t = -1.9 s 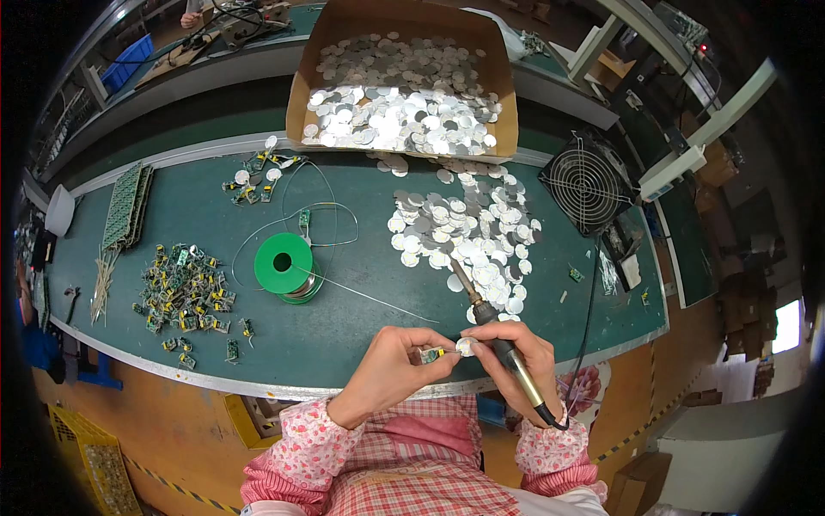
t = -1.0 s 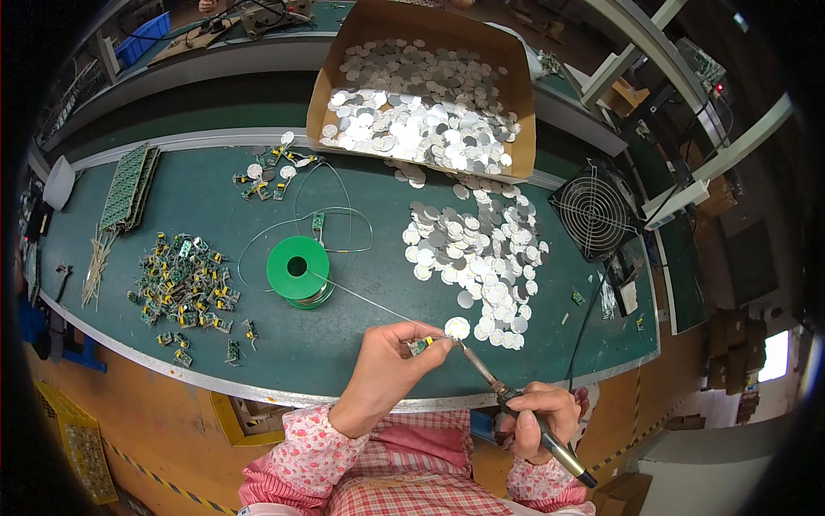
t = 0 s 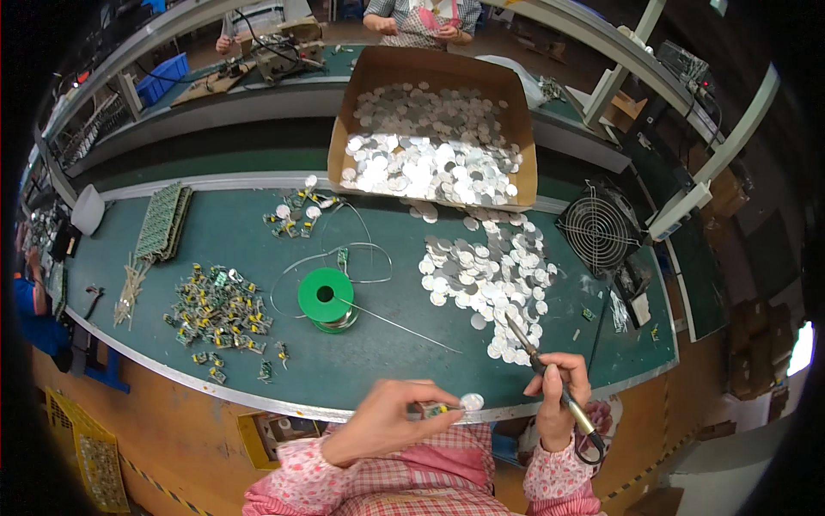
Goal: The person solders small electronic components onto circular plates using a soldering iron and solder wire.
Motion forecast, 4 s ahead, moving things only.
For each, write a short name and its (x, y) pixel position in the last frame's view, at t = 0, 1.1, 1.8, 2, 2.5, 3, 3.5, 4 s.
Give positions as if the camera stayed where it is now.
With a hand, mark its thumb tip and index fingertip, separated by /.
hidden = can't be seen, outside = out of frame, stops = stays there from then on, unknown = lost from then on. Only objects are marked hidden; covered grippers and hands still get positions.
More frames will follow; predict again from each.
soldering iron: (552, 382) (553, 382) (554, 376) (553, 383) (508, 396) (512, 388) (531, 393) (528, 391)
small green and yellow circuit board: (282, 353) (282, 353) (374, 375) (403, 380) (475, 387) (485, 378) (485, 389) (484, 392)
left hand: (448, 404)/(449, 395) (279, 211)/(282, 196) (312, 361)/(310, 345) (357, 367)/(357, 351) (477, 375)/(479, 361) (473, 386)/(468, 359) (475, 390)/(473, 362) (482, 399)/(476, 381)
right hand: (550, 364)/(544, 357) (556, 363)/(546, 357) (558, 361)/(548, 352) (553, 362)/(536, 352) (480, 386)/(490, 377) (481, 387)/(498, 369) (495, 385)/(511, 371) (493, 387)/(512, 372)

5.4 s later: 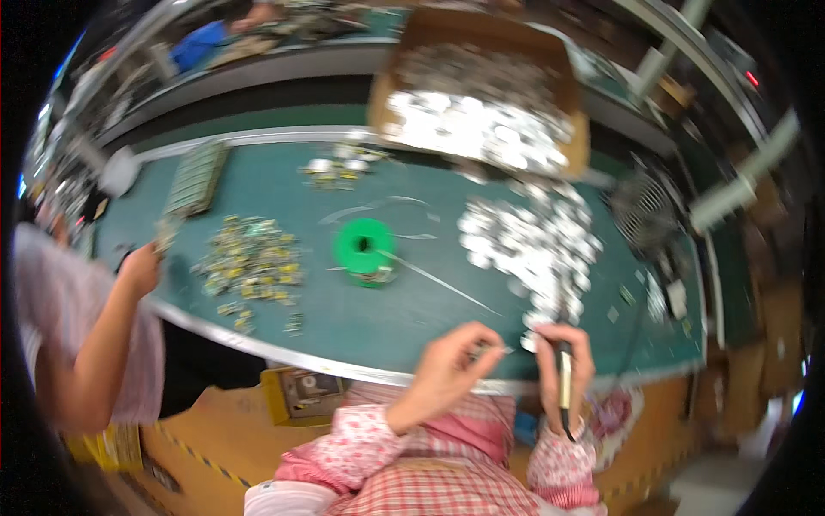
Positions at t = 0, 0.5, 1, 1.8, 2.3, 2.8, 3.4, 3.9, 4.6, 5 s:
soldering iron: (563, 355) (560, 359) (560, 355) (578, 369) (559, 404) (554, 400) (556, 359) (562, 338) (558, 358) (563, 347)
small green and yellow circuit board: (477, 351) (483, 362) (482, 361) (469, 343) (462, 330) (458, 331) (474, 345) (486, 355) (492, 354) (509, 349)
white circular plate: (530, 342) (524, 361) (524, 356) (517, 341) (511, 322) (507, 322) (502, 328) (528, 347) (522, 345) (536, 341)
left hand: (496, 353)/(495, 346) (510, 364)/(506, 355) (512, 357)/(508, 349) (502, 342)/(505, 338) (496, 325)/(496, 320) (493, 325)/(494, 321) (484, 329)/(489, 327) (516, 362)/(513, 357) (496, 366)/(493, 347) (105, 284)/(84, 261)
right hand: (541, 340)/(546, 330) (531, 361)/(544, 349) (531, 355)/(543, 346) (559, 361)/(572, 340) (549, 396)/(554, 383) (537, 387)/(541, 376) (532, 356)/(539, 338) (537, 346)/(552, 328) (534, 348)/(544, 336) (543, 344)/(552, 331)

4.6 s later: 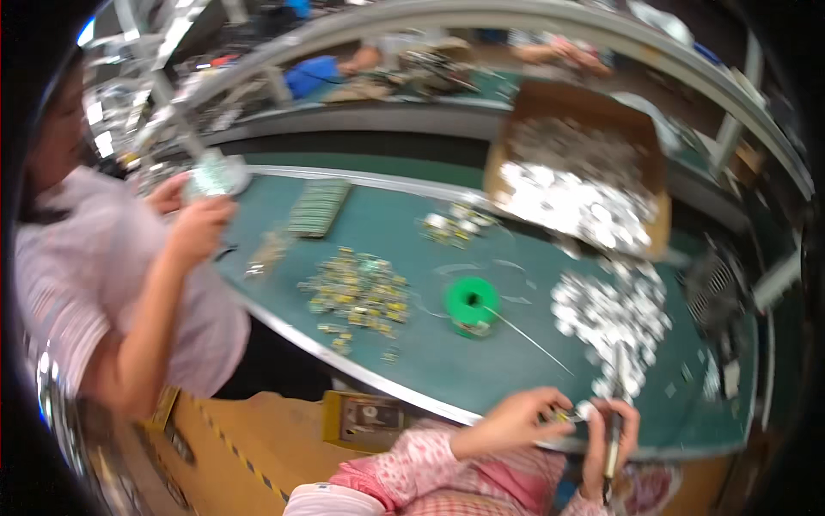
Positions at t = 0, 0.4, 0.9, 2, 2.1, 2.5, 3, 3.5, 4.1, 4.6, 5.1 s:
soldering iron: (614, 426) (620, 418) (618, 418) (618, 404) (610, 417) (596, 417) (595, 424) (598, 421) (601, 412) (623, 453) (607, 454)
small green and yellow circuit board: (558, 415) (572, 414) (571, 411) (567, 412) (556, 429) (537, 424) (533, 423) (536, 418) (541, 412) (540, 385) (539, 388)
white circular plate: (585, 410) (598, 409) (594, 407) (591, 407) (580, 421) (564, 409) (568, 416) (567, 415) (570, 409) (573, 378) (571, 380)
left hand: (560, 426)/(560, 409) (210, 276)/(193, 250) (391, 359)/(385, 353) (488, 398)/(489, 388) (549, 449)/(555, 400) (552, 433)/(551, 419) (550, 428)/(547, 426) (550, 425)/(546, 420) (560, 416)/(556, 412) (564, 387)/(565, 386) (562, 389)/(563, 388)
right hand: (595, 414)/(606, 405) (603, 413)/(614, 402) (602, 409)/(611, 398) (595, 409)/(605, 399) (588, 422)/(597, 412) (579, 409)/(588, 397) (577, 414)/(588, 404) (579, 413)/(588, 402) (581, 407)/(591, 393) (615, 438)/(623, 426) (600, 448)/(605, 436)

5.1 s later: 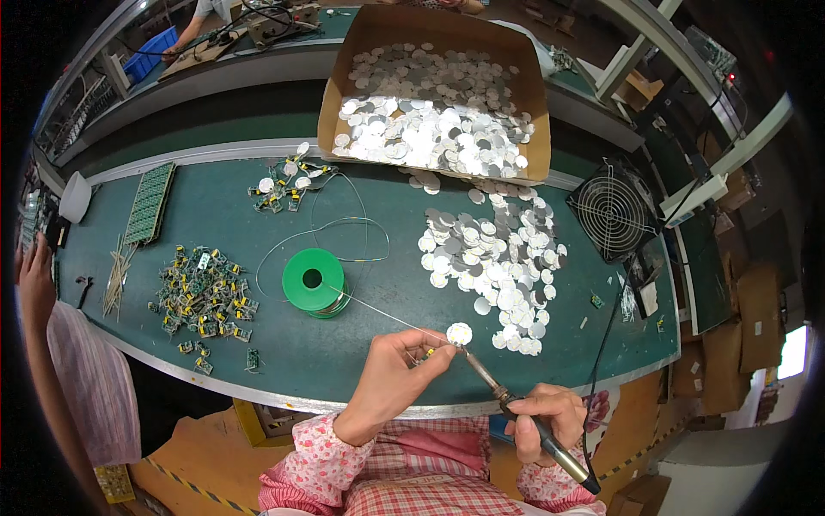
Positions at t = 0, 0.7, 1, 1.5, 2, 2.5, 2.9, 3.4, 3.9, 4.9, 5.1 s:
soldering iron: (528, 419) (526, 432) (530, 431) (553, 412) (556, 403) (541, 408) (502, 392) (521, 393) (524, 360) (527, 374) (527, 377)
small green and yellow circuit board: (423, 352) (419, 362) (418, 361) (346, 328) hidden hidden hidden hidden hidden hidden hidden
white circular plate: (459, 334) (457, 343) (457, 344) (389, 297) hidden hidden hidden hidden hidden hidden hidden
small green and yellow circuit board: (253, 360) (253, 360) (253, 360) (253, 360) (253, 360) (328, 380) (464, 378) (477, 399) (447, 383) (439, 387) (437, 386)
left hand: (451, 348)/(452, 344) (451, 356)/(452, 355) (449, 357)/(451, 356) (379, 315)/(373, 303) (245, 225)/(239, 212) (342, 383)/(331, 367) (447, 386)/(441, 366) (474, 407)/(468, 386) (457, 384)/(457, 373) (464, 372)/(460, 367) (466, 371)/(463, 363)
right hand: (518, 415)/(520, 398) (509, 426)/(513, 414) (516, 424)/(519, 412) (547, 401)/(548, 390) (550, 383)/(548, 374) (520, 376)/(507, 365) (465, 389)/(483, 368) (485, 392)/(504, 378) (493, 349)/(509, 343) (496, 367)/(506, 361) (496, 369)/(506, 363)

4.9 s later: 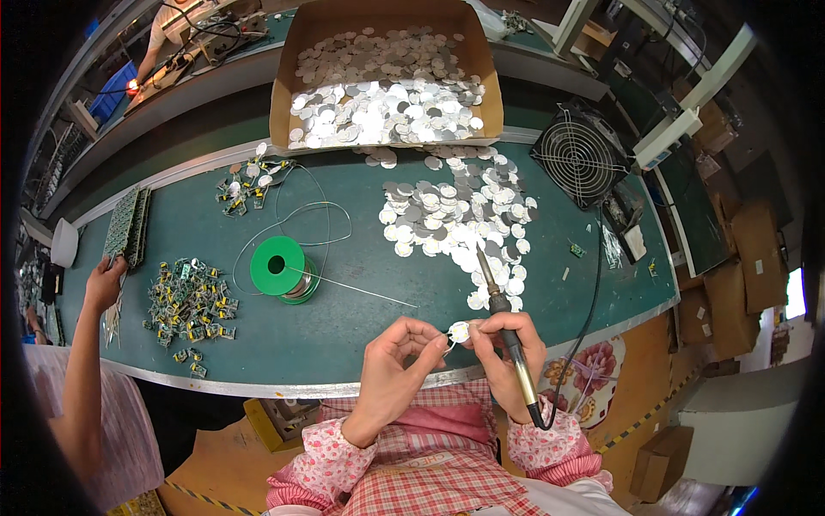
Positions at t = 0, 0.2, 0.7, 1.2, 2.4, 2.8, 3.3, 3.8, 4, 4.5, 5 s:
soldering iron: (508, 333) (508, 336) (505, 338) (527, 351) (503, 337) (495, 331) (495, 341) (492, 340) (493, 341) (498, 331) (508, 379)
small green and yellow circuit board: (415, 356) (414, 356) (421, 348) (399, 336) (397, 338) (428, 347) (421, 351) (420, 350) (422, 350) (411, 338) (392, 319)
white circular plate: (459, 332) (458, 330) (460, 329) (443, 317) (440, 320) (459, 333) (460, 341) (457, 344) (458, 343) (445, 328) (423, 297)
left hand: (441, 339)/(437, 335) (444, 337)/(441, 330) (446, 332)/(446, 324) (427, 320)/(429, 314) (423, 325)/(427, 320) (444, 349)/(444, 346) (445, 354)/(440, 348) (444, 355)/(439, 351) (443, 355)/(439, 347) (431, 342)/(429, 335) (415, 314)/(416, 306)
right hand: (474, 330)/(483, 322) (474, 331)/(484, 324) (471, 334)/(483, 328) (511, 350)/(505, 326) (479, 341)/(484, 317) (468, 333)/(480, 311) (468, 340)/(474, 322) (464, 342)/(468, 324) (464, 342)/(467, 323) (474, 332)/(484, 316) (494, 372)/(494, 357)

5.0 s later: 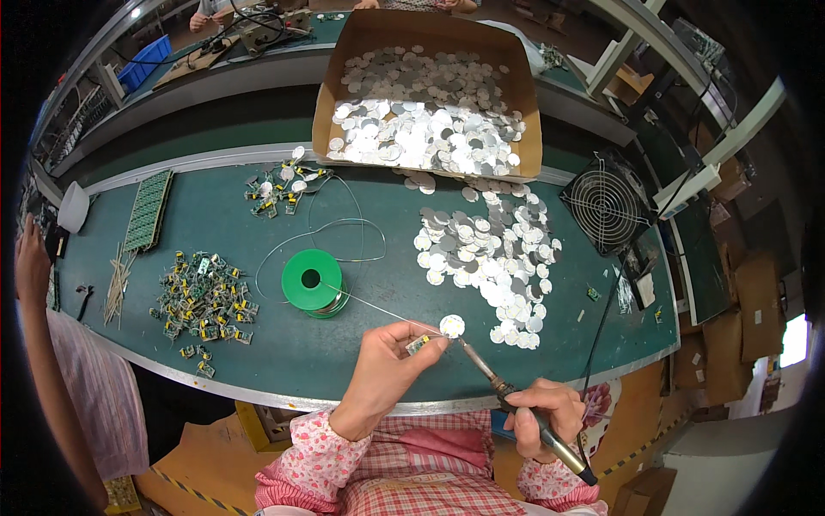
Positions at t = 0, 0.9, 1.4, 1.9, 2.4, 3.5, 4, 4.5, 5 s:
soldering iron: (528, 413) (541, 414) (549, 398) (538, 390) (513, 386) (525, 294) (546, 344) (530, 364) (527, 372)
small green and yellow circuit board: (418, 344) (413, 364) (263, 203) hidden hidden hidden hidden hidden hidden
white circular plate: (451, 326) (450, 348) (247, 198) hidden hidden hidden hidden hidden hidden
small green and yellow circuit board: hidden hidden hidden (296, 342) (372, 361) (315, 365) stops
small green and yellow circuit board: hidden hidden hidden hidden hidden (421, 382) (445, 370) (438, 383) (440, 373)
left hand: (443, 342)/(444, 335) (437, 361)/(437, 354) (244, 216)/(229, 214) (293, 358)/(288, 344) (365, 366)/(366, 344) (444, 382)/(447, 374) (469, 369)/(472, 362) (466, 373)/(463, 365) (463, 368)/(465, 358)
right hand: (515, 405)/(518, 391) (530, 406)/(533, 392) (547, 384)/(544, 374) (532, 371)/(529, 361) (496, 370)/(493, 354) (506, 297)/(513, 288) (518, 324)/(523, 317) (490, 360)/(508, 347) (485, 368)/(504, 358)

